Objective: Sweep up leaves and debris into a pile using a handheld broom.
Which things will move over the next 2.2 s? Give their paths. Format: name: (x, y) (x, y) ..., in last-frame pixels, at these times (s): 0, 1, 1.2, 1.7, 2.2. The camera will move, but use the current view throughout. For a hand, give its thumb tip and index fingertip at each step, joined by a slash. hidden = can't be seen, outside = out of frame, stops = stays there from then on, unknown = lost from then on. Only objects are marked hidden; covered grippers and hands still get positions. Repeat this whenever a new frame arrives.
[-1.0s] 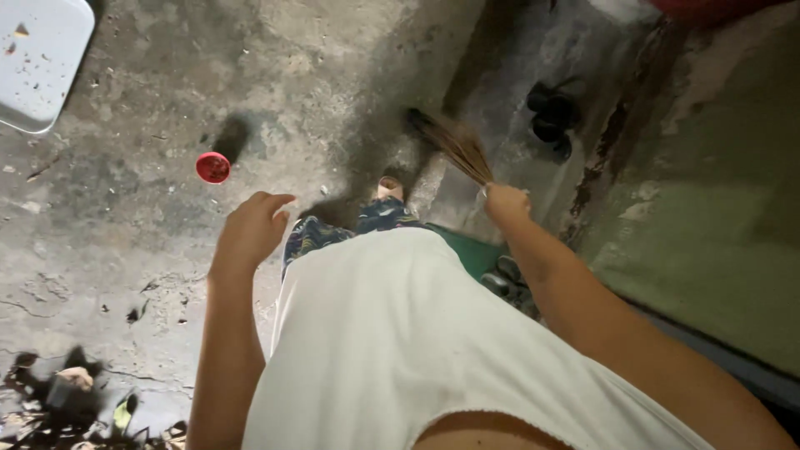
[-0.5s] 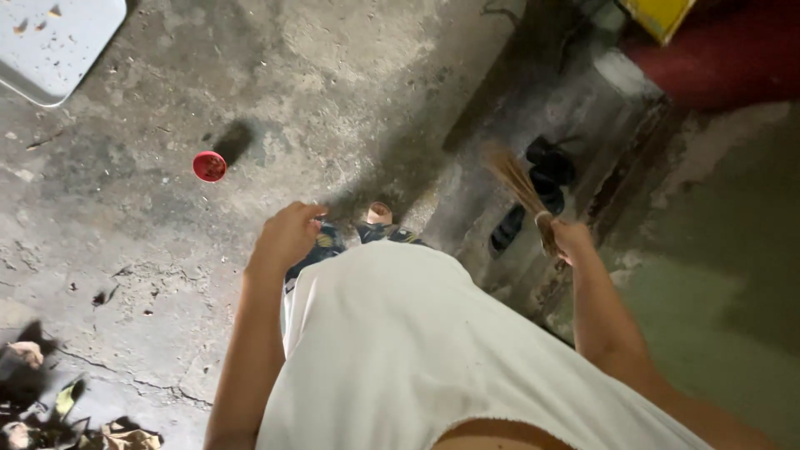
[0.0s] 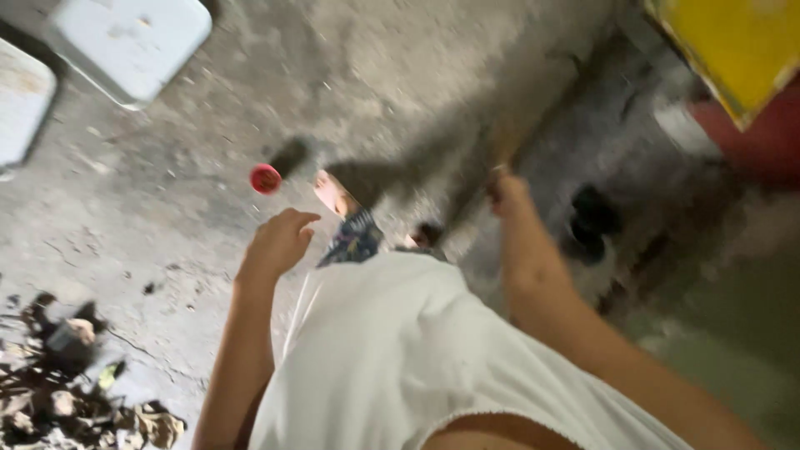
handheld brown stick broom: (504, 148) outside outside outside outside
left hand: (308, 233)/(316, 219) (264, 58)/(273, 47) (281, 36)/(288, 27) outside outside
right hand: (489, 167)/(490, 180) (458, 4)/(460, 19) outside/(476, 2) outside/(365, 15) outside/(374, 14)

